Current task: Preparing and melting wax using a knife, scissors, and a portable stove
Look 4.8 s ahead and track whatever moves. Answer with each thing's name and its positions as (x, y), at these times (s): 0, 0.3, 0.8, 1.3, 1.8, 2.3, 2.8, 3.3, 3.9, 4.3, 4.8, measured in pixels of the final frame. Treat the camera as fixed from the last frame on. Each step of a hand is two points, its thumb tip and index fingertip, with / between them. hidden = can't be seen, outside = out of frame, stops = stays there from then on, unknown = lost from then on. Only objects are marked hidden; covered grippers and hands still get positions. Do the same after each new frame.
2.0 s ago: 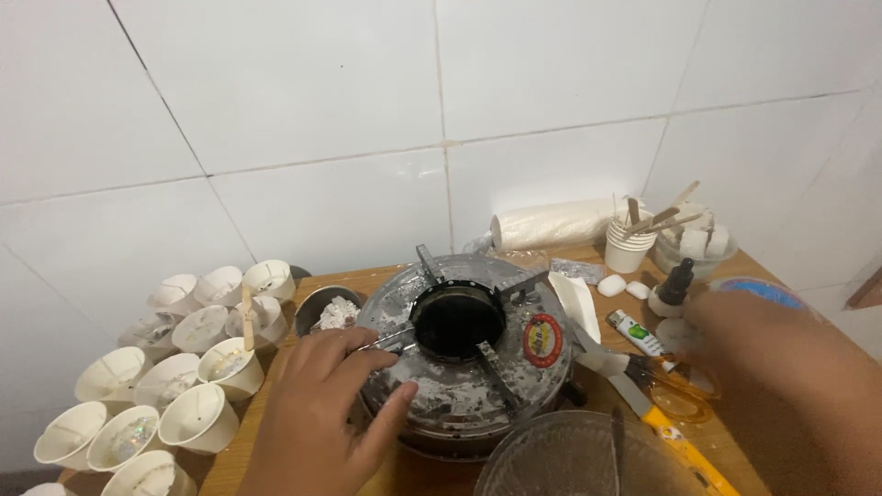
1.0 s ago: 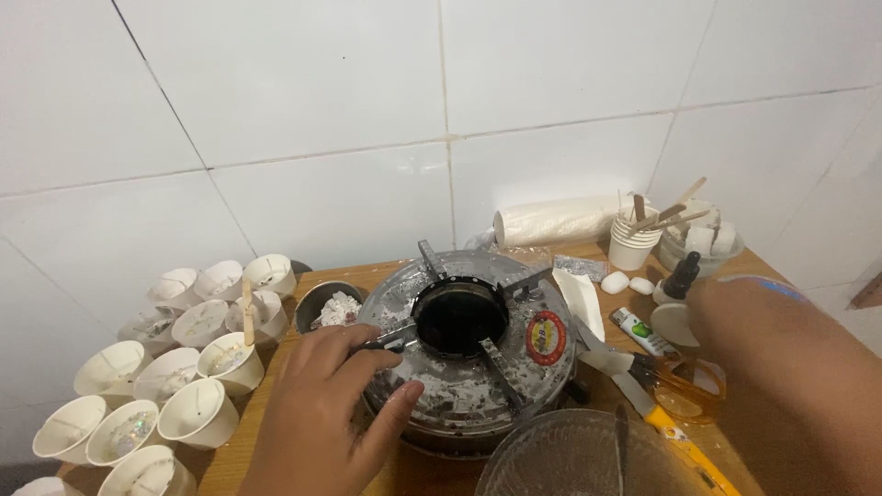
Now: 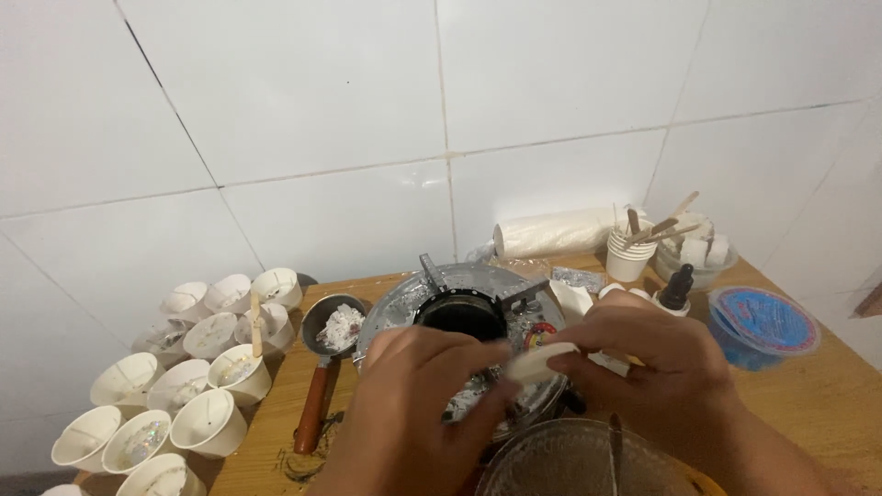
white paper cup-bottom disc (cut down to a half): (540, 362) (417, 318) (423, 321) (416, 320) (426, 322) (442, 331) (486, 369) (501, 391) (503, 387) (443, 336) (394, 312)
white and green lighter: (633, 342) (633, 342) (633, 342) (626, 339) (624, 336) (629, 257) (599, 334) (580, 379) (587, 353) (634, 327) (624, 343)
left hand: (514, 389)/(498, 335) (394, 323)/(395, 312) (396, 331)/(399, 333) (392, 328)/(391, 289) (397, 328)/(399, 320) (416, 345)/(416, 335) (466, 389)/(460, 398) (472, 402)/(467, 430) (479, 402)/(472, 424) (418, 344)/(426, 328) (373, 321)/(372, 305)
right hand: (556, 357)/(549, 341) (616, 296)/(619, 298) (627, 327)/(660, 339) (626, 336)/(649, 344) (633, 355)/(655, 351) (626, 269)/(611, 281) (613, 311)/(593, 371) (568, 340)/(606, 407) (580, 323)/(606, 371) (629, 340)/(644, 342) (669, 408)/(627, 388)

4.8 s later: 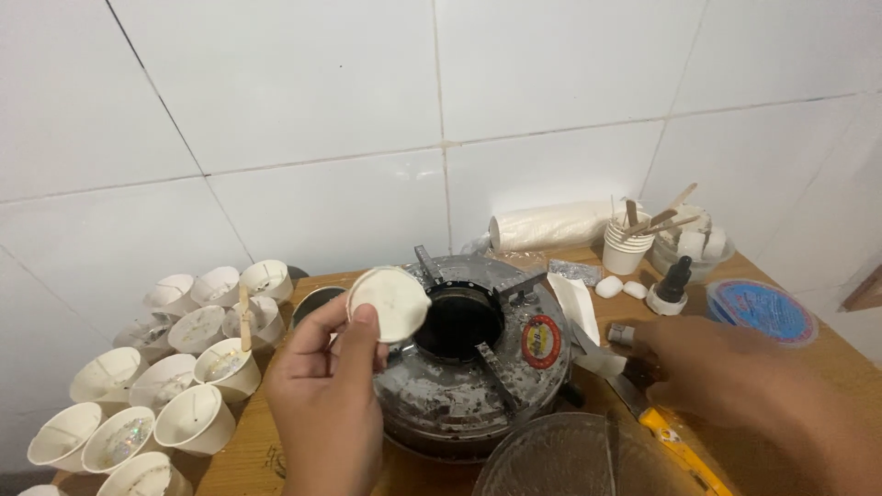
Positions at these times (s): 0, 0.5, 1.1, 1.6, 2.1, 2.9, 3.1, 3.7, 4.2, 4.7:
white paper cup-bottom disc (cut down to a half): (389, 303) (389, 302) (399, 303) (400, 303) (418, 309) (456, 322) (453, 322) (465, 326) (484, 343) (511, 371)
orange-handled scissors: (638, 372) (636, 377) (639, 354) (667, 337) (574, 335) (563, 378) (564, 378) (570, 382) (571, 387) (566, 396)
left hand: (367, 312)/(367, 296) (380, 318)/(366, 294) (390, 321)/(374, 301) (390, 318)/(373, 305) (397, 319)/(395, 318) (430, 333)/(436, 348) (425, 329)/(430, 338) (439, 333)/(446, 347) (460, 351)/(462, 354) (481, 367)/(464, 383)
right hand: (668, 400)/(625, 380) (670, 403)/(671, 387) (667, 375)/(654, 357) (648, 356)/(687, 376) (558, 385)/(543, 339) (555, 418)/(531, 366) (558, 417)/(534, 369) (563, 425)/(529, 379) (562, 426)/(533, 394) (550, 433)/(539, 416)

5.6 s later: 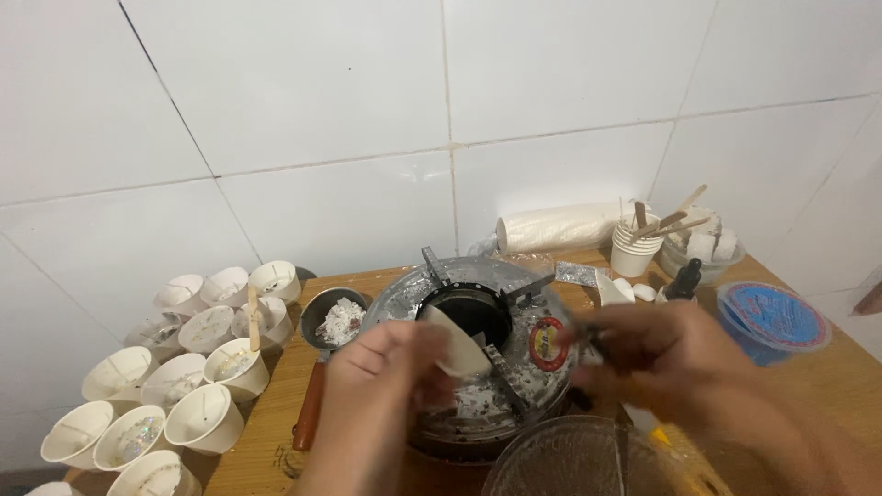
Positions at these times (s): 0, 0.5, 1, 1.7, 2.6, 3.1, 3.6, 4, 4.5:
white paper cup-bottom disc (cut down to a half): (456, 344) (408, 315) (428, 321) (437, 319) (408, 288) (416, 298) (415, 297) (407, 297) (485, 360)
white half-circle paper piece: (477, 343) (477, 343) (477, 343) (477, 343) (477, 343) (473, 327) (468, 310) (464, 295) (464, 288)
white and green lighter: (664, 347) (664, 347) (664, 347) (653, 319) hidden hidden hidden (666, 343) (666, 343)
orange-handled scissors: (587, 342) (657, 338) (628, 355) stops
left hand: (443, 337)/(450, 342) (392, 316)/(390, 297) (401, 319)/(409, 302) (410, 324)/(412, 309) (380, 302)/(384, 296) (391, 312)/(391, 305) (392, 313)/(389, 303) (378, 304)/(385, 304) (454, 343)/(458, 347)
right hand: (569, 375)/(554, 354) (633, 363)/(664, 355) (655, 340)/(677, 341) (640, 337)/(676, 344) (465, 321)/(481, 319) (462, 334)/(473, 332) (451, 339)/(470, 334) (476, 283)/(487, 289) (478, 275)/(491, 287)

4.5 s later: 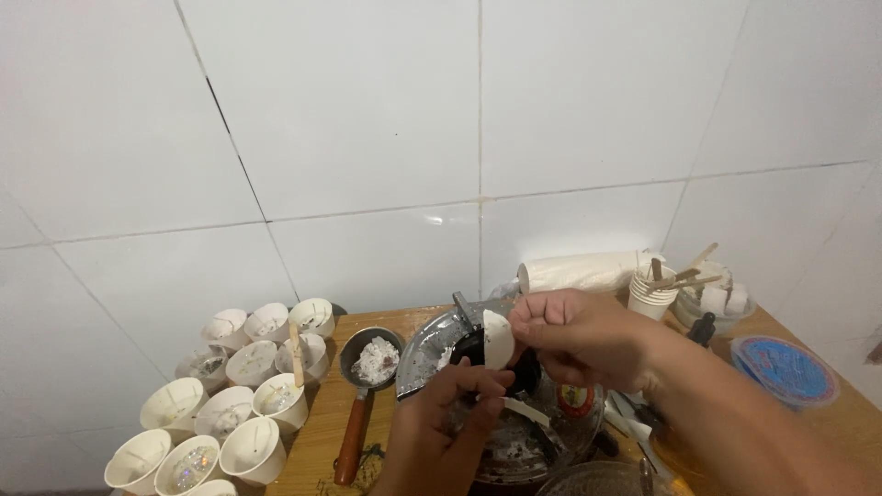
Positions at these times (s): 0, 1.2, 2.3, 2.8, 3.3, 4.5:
white paper cup-bottom disc (cut down to a half): (525, 411) (609, 329) (658, 431) stops
white half-circle paper piece: (498, 339) (488, 378) (496, 361) (519, 375) (530, 381) (532, 383)
white and green lighter: (684, 399) (684, 399) (665, 369) (613, 341) (604, 392) (597, 395)
left hand: (495, 393)/(497, 396) (472, 385)/(473, 358) (462, 380)/(475, 398) (496, 428)/(504, 429) (521, 465)/(514, 441) (514, 447)/(507, 450)
right hand: (512, 328)/(523, 339) (631, 336)/(633, 345) (661, 386)/(671, 389) (602, 357)/(585, 347) (582, 351)/(610, 417) (586, 357)/(619, 423)

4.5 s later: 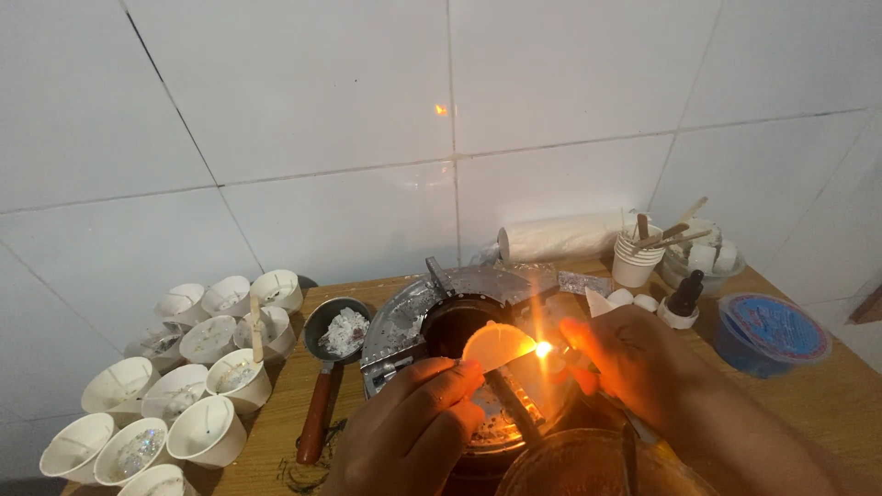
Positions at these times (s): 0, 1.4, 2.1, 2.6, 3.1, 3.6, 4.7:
white half-circle paper piece: (498, 346) (499, 345) (500, 345) (492, 339) (468, 321) (453, 322) (475, 329)
white and green lighter: (573, 358) (581, 371) (580, 368) (579, 371) (627, 325) (649, 298) (648, 302)
left hand: (474, 418)/(468, 421) (481, 414)/(476, 418) (479, 406)/(477, 415) (468, 395)/(471, 408) (442, 378)/(452, 388) (437, 390)/(444, 371) (455, 367)/(466, 353)
right hand: (563, 318)/(598, 388) (547, 333)/(596, 413) (553, 335)/(596, 412) (550, 328)/(598, 412) (628, 241)/(594, 332) (652, 225)/(636, 308) (654, 221)/(629, 305)

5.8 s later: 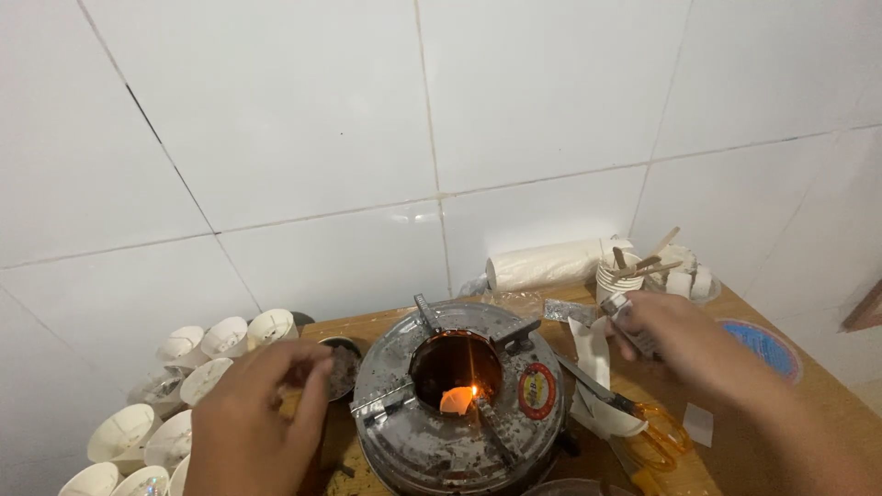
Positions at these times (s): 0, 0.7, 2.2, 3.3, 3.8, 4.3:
white and green lighter: (630, 322) (595, 372) (622, 391) stops
blue plastic tub with lid: (761, 351) (761, 351) (733, 365) (641, 386) (524, 495) (498, 495)
left hand: (324, 371)/(331, 359) (386, 415)/(372, 379) (463, 487)/(445, 489) outside outside/(467, 394) (471, 475)/(454, 394)
right hand: (627, 310)/(612, 333) (600, 396)/(603, 377) (700, 352)/(730, 323) (645, 444)/(589, 311) outside/(538, 486) outside/(530, 495)

